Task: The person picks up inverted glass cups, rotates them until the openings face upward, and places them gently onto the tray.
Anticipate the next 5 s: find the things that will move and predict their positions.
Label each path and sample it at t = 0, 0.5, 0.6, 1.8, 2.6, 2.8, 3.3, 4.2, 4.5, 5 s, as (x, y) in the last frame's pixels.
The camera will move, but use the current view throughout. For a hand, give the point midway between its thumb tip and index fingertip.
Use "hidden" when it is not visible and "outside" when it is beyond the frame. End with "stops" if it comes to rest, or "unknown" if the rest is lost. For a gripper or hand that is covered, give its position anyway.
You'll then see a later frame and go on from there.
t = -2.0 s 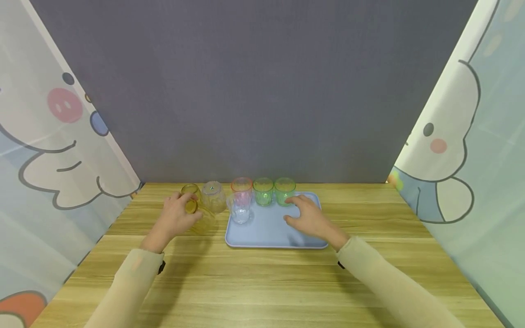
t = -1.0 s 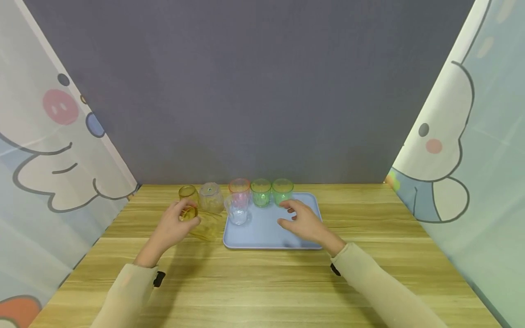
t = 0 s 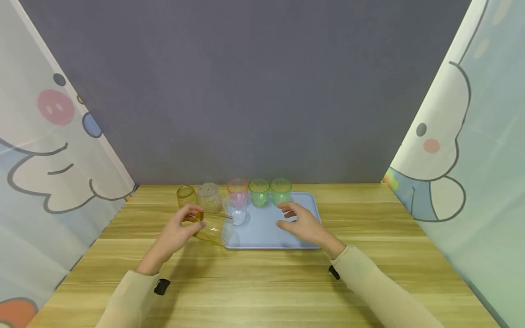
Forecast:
tall pale yellow glass: (213, 229) (220, 229) (222, 229) (234, 226) (245, 225) (247, 225) (251, 225) (257, 227) stops
left hand: (200, 220) (204, 221) (206, 221) (216, 219) (227, 218) (230, 218) (234, 218) (239, 221) stops

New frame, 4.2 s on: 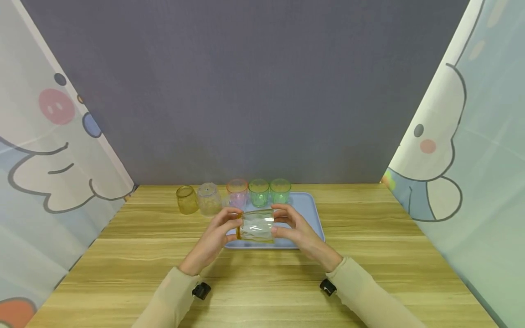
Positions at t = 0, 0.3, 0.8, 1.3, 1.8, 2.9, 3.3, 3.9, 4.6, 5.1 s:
tall pale yellow glass: (257, 226) (257, 226) (258, 226) (260, 223) (262, 222) (278, 226) (281, 226) (287, 224) (293, 219) (297, 214)
left hand: (239, 220) (240, 220) (241, 218) (242, 216) (240, 214) (230, 201) (226, 195) (223, 188) (216, 187) (215, 186)
right hand: (270, 220) (270, 222) (271, 221) (272, 219) (274, 217) (285, 220) (285, 222) (288, 221) (293, 214) (296, 210)

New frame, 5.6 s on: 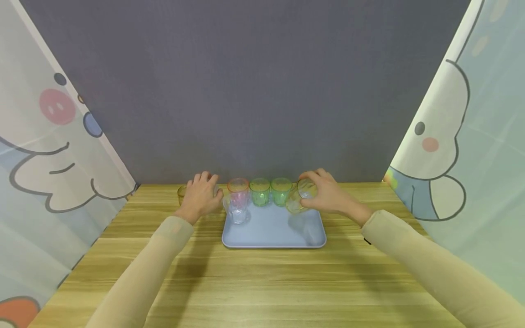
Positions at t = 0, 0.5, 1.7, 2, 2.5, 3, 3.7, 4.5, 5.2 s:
tall clear faceted glass: (215, 199) (215, 199) (215, 199) (214, 197) (214, 198) (212, 199) (212, 203) (210, 210) (209, 218)
left hand: (216, 185) (215, 186) (213, 188) (212, 188) (213, 188) (214, 190) (213, 194) (211, 201) (209, 208)

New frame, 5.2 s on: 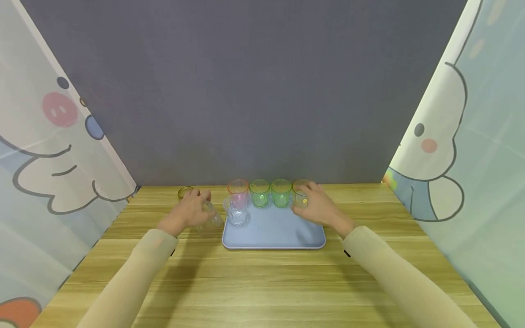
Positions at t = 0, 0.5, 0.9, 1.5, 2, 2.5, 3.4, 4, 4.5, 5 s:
tall clear faceted glass: (208, 218) (210, 222) (211, 224) (209, 224) (212, 224) (220, 225) (229, 225) (235, 225) (240, 225) (247, 225)
left hand: (209, 209) (205, 213) (202, 215) (201, 217) (204, 217) (207, 218) (212, 219) (219, 220) (222, 221) (229, 221)
right hand: (293, 200) (291, 207) (287, 211) (285, 219) (283, 223) (280, 225) (277, 225) (273, 226) stops

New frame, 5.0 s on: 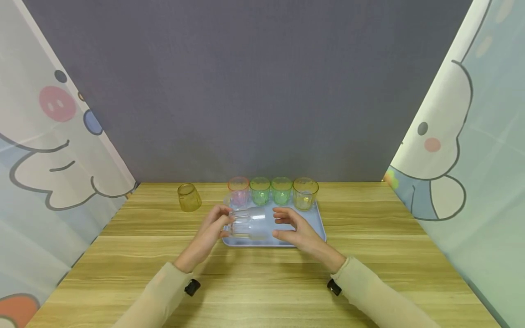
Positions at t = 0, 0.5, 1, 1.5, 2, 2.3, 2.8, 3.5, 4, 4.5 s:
tall clear faceted glass: (248, 223) (254, 225) (259, 228) (261, 227) (263, 224) (265, 223) (268, 222) (278, 222) (284, 219) (292, 216)
left hand: (230, 219) (235, 223) (241, 224) (244, 222) (246, 218) (246, 214) (243, 213) (225, 201) (217, 194) (211, 190)
right hand: (272, 223) (272, 224) (272, 224) (274, 223) (277, 221) (278, 219) (283, 218) (290, 217) (295, 215) (299, 213)

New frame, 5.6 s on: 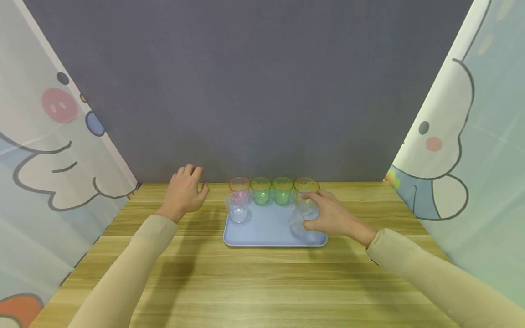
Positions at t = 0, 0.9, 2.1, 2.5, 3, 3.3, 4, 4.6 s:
left hand: (199, 179) (195, 182) (193, 187) (192, 188) (190, 190) (190, 190) (193, 193) (194, 196)

